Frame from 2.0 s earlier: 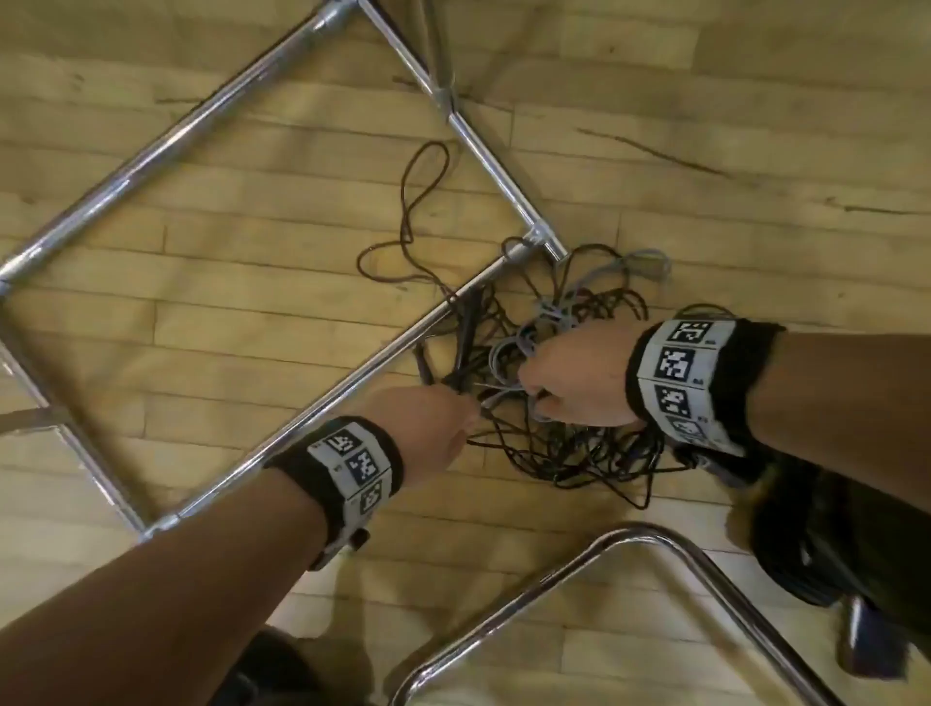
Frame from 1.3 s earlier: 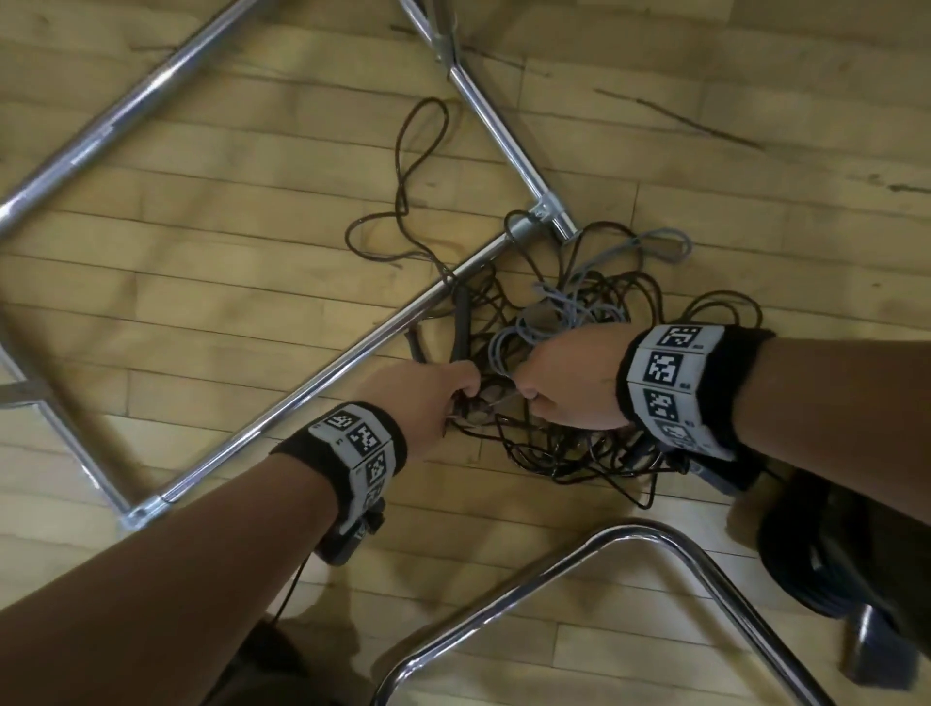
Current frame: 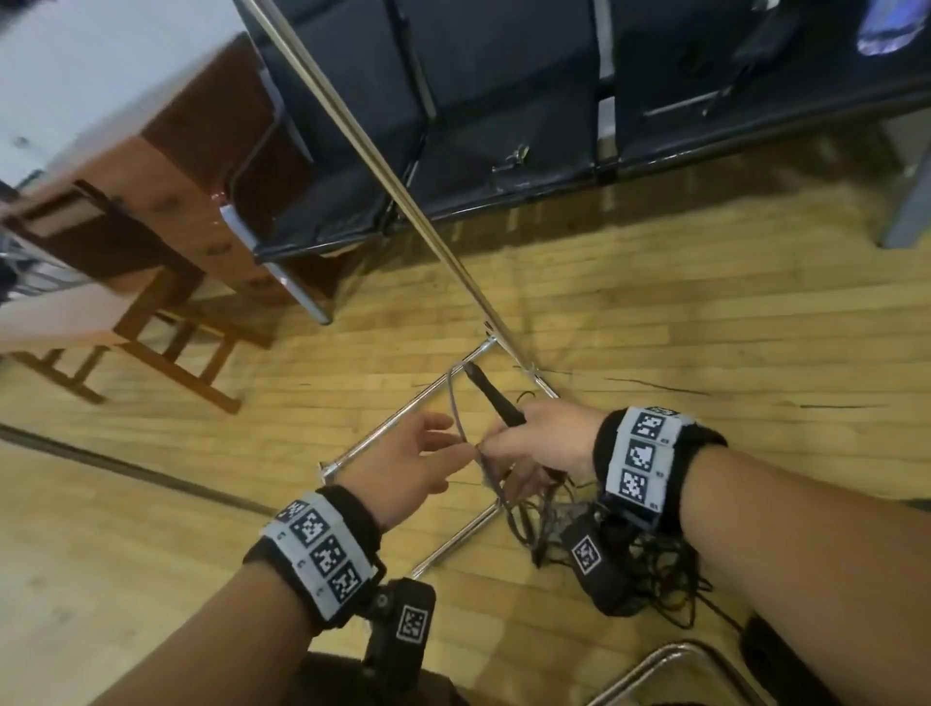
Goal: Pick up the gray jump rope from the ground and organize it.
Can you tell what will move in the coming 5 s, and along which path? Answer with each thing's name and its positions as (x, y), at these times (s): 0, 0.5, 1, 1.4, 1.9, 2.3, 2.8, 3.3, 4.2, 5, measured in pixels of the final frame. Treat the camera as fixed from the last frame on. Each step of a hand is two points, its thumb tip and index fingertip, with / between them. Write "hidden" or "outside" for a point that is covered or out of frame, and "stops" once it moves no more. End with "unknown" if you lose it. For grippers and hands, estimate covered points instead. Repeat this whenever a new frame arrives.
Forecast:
gray jump rope with black handles: (502, 422) (486, 418) (459, 441) (486, 429) (471, 432) (453, 410) (444, 411) (447, 393) (479, 397) (444, 392)
left hand: (476, 448)/(459, 422) (461, 424)/(465, 425) (451, 413)/(455, 434) (435, 395)/(432, 410) (447, 389)/(456, 411) (400, 368)/(406, 385) (410, 355)/(403, 383) (349, 347)/(358, 363) (436, 371)/(451, 403) (330, 365)/(339, 368)
right hand: (479, 450)/(484, 462) (469, 407)/(472, 410) (451, 430)/(430, 409) (451, 398)/(457, 416) (455, 404)/(443, 420) (514, 409)/(518, 428) (454, 412)/(451, 426) (504, 396)/(484, 398) (472, 360)/(469, 356) (484, 391)/(510, 420)

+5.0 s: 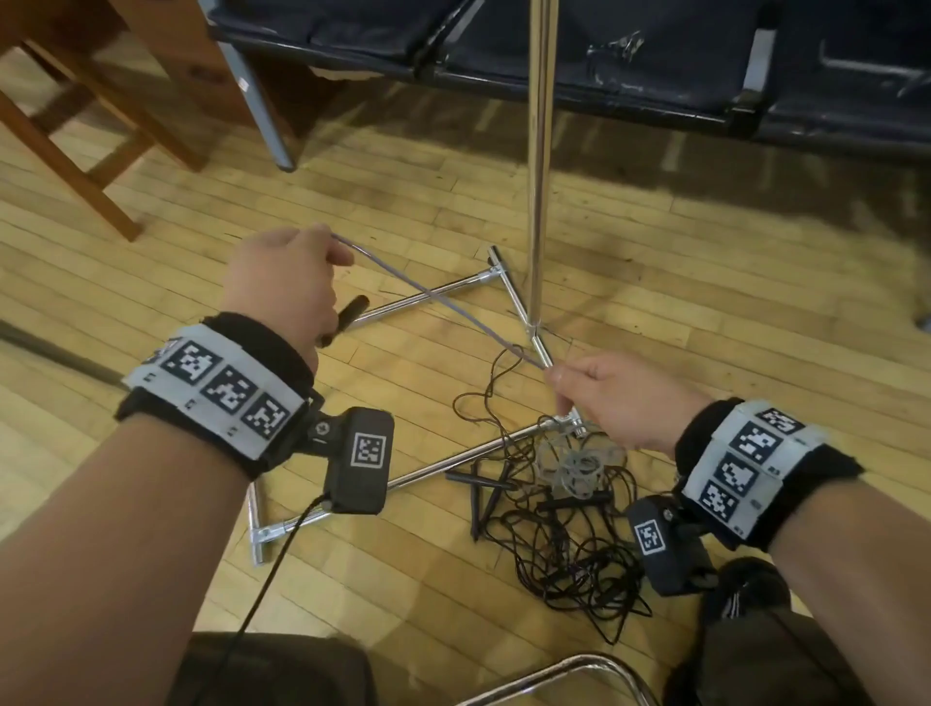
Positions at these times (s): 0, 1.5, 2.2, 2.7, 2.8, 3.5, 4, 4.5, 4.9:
gray jump rope with black handles: (495, 349) (513, 380) (510, 343) (517, 353) (502, 338) (504, 343) (516, 333) (483, 364) (522, 377)
left hand: (327, 243)/(343, 254) (532, 312)/(549, 370) (506, 317)/(486, 303) (530, 335)/(504, 350) (486, 288)/(470, 307) (510, 315)/(519, 315) (513, 305)/(501, 331) (434, 285)/(438, 273) (528, 328)/(514, 340)
right hand: (549, 366)/(566, 415) (518, 335)/(514, 378) (521, 355)/(518, 404) (503, 395)/(513, 431) (517, 377)/(523, 412) (523, 344)/(519, 380) (546, 334)/(547, 378) (559, 339)/(570, 384) (543, 341)/(542, 382)

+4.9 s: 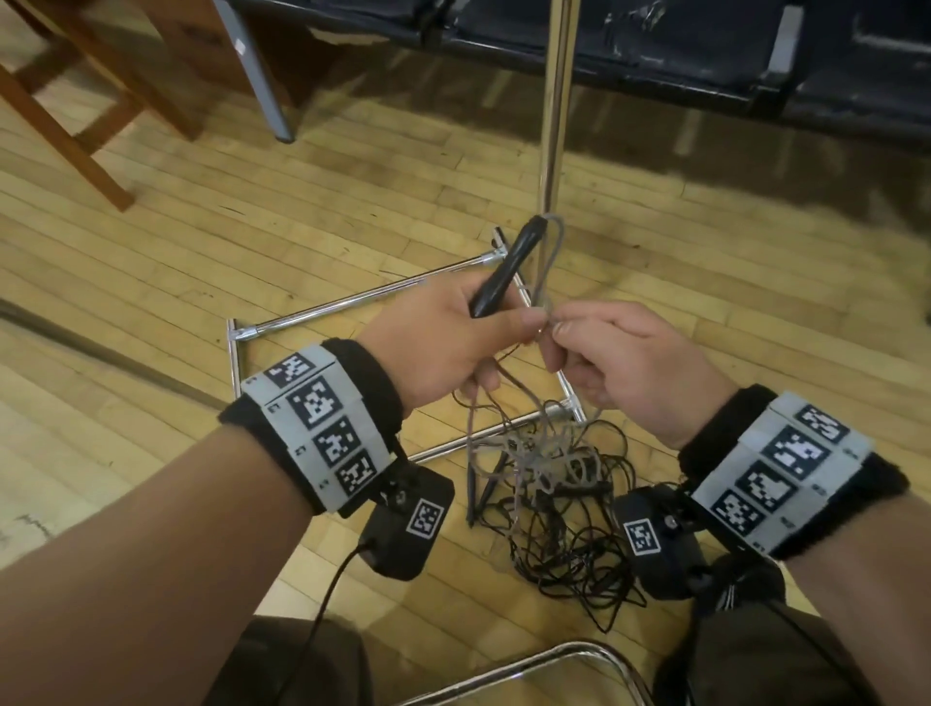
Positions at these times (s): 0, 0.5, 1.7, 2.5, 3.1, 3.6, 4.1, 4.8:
gray jump rope with black handles: (531, 364) (476, 316) (527, 349) (476, 346) (522, 353) (478, 321) (484, 335) (456, 299)
left hand: (540, 312)/(524, 324) (416, 248)/(417, 244) (521, 273)/(492, 322) (462, 267)/(461, 274) (533, 301)/(502, 334) (434, 242)/(443, 263) (478, 261)/(491, 266) (428, 233)/(432, 268)
right hand: (555, 325)/(552, 369) (573, 348)/(589, 392) (542, 339)/(543, 378) (551, 355)/(561, 395) (542, 336)/(544, 383) (550, 350)/(562, 394) (550, 346)/(565, 391) (550, 350)/(556, 386)

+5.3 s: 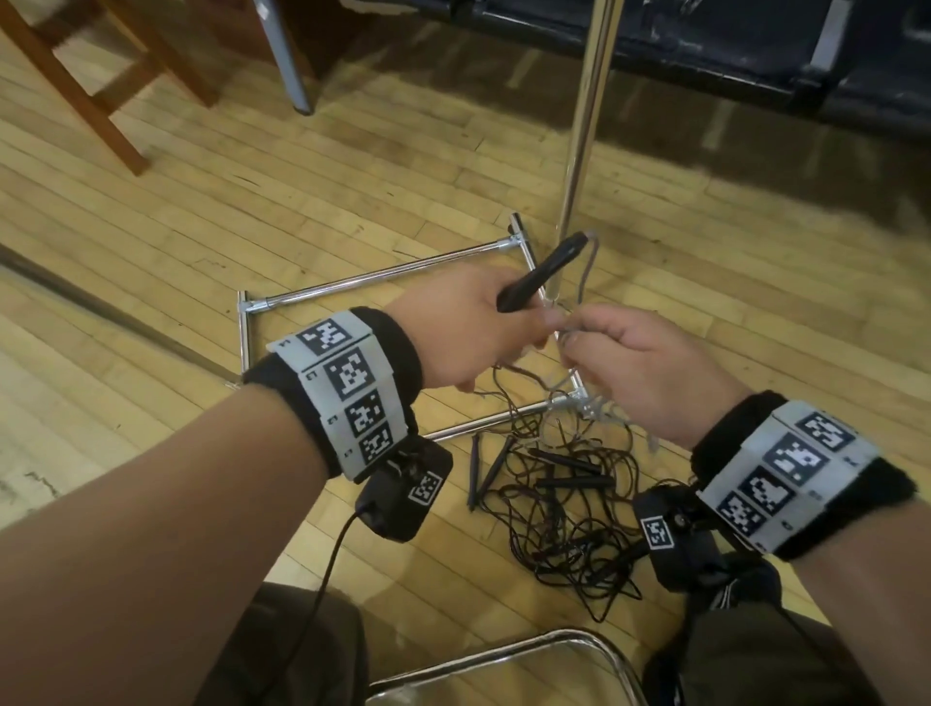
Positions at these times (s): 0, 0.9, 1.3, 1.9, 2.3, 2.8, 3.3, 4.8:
gray jump rope with black handles: (550, 328) (545, 339) (555, 348) (470, 310) (505, 349) (558, 367) (569, 378) (482, 270)
left hand: (562, 305)/(540, 329) (544, 301)/(537, 315) (560, 317)/(557, 324) (441, 212)/(441, 221) (490, 296)/(474, 320) (565, 358)/(544, 380) (575, 373)/(565, 381) (441, 187)/(442, 224)
right hand: (563, 334)/(558, 359) (559, 339)/(567, 377) (556, 345)/(567, 385) (570, 369)/(572, 395) (579, 358)/(574, 385) (572, 357)/(577, 389) (573, 351)/(566, 378) (588, 342)/(592, 376)

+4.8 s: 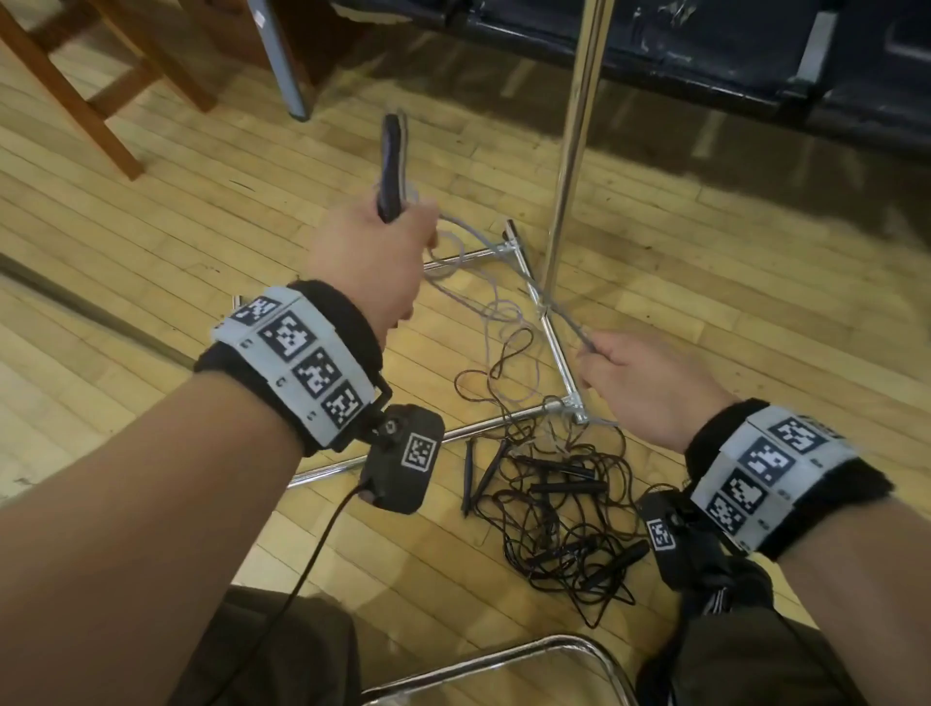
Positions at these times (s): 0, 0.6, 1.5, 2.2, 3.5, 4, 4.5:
gray jump rope with black handles: (473, 277) (544, 380) (558, 370) (485, 308) (492, 345) (559, 328) (554, 339)
left hand: (432, 196)/(433, 232) (554, 348)/(547, 366) (568, 349)/(564, 365) (489, 290)/(485, 273) (465, 272)/(461, 276) (581, 375)/(556, 354) (549, 358)/(556, 356)
right hand: (578, 348)/(582, 381) (553, 353)/(561, 384) (569, 352)/(573, 385) (574, 366)/(579, 396) (593, 305)/(588, 342) (601, 287)/(577, 304) (582, 318)/(563, 340)

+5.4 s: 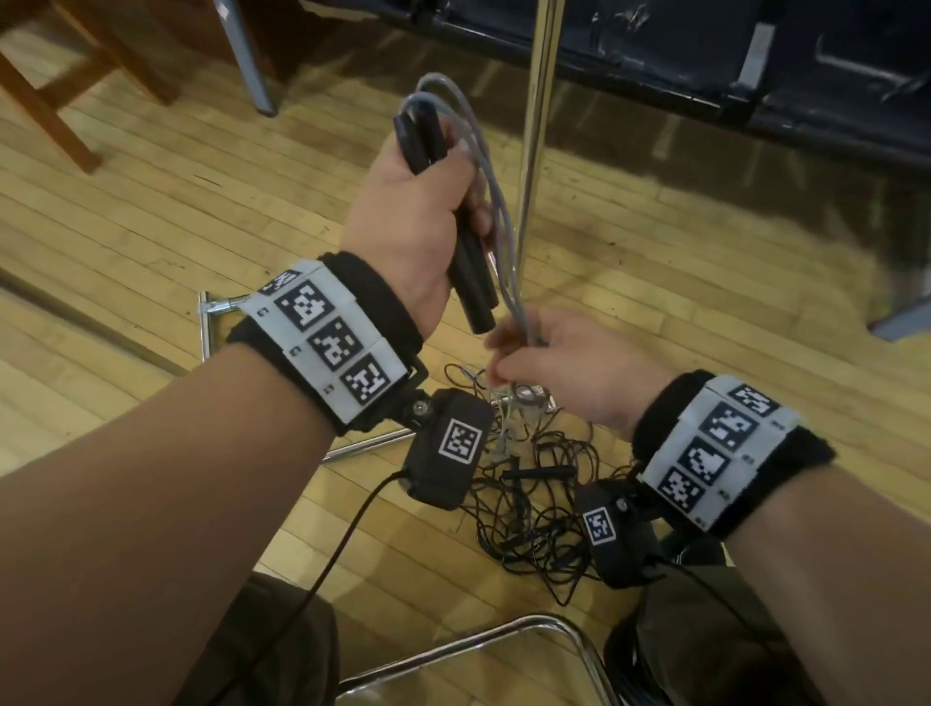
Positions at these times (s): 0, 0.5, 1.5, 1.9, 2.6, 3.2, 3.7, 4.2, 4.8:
gray jump rope with black handles: (480, 269) (511, 265) (512, 378) (520, 383) (510, 369) (555, 310) (507, 373) (567, 387) (511, 287)
left hand: (464, 175)/(471, 161) (516, 204)/(520, 185) (501, 413)/(505, 391) (502, 412)/(500, 399) (479, 373)/(485, 357) (565, 327)/(558, 324) (474, 369)/(481, 365) (558, 406)/(551, 406) (496, 300)/(500, 297)
right hand: (500, 361)/(488, 349) (481, 342)/(487, 322) (520, 396)/(499, 373) (565, 342)/(547, 337) (520, 367)/(538, 388) (556, 308)/(543, 338) (509, 369)/(529, 385) (560, 338)/(552, 349) (520, 327)/(524, 348)

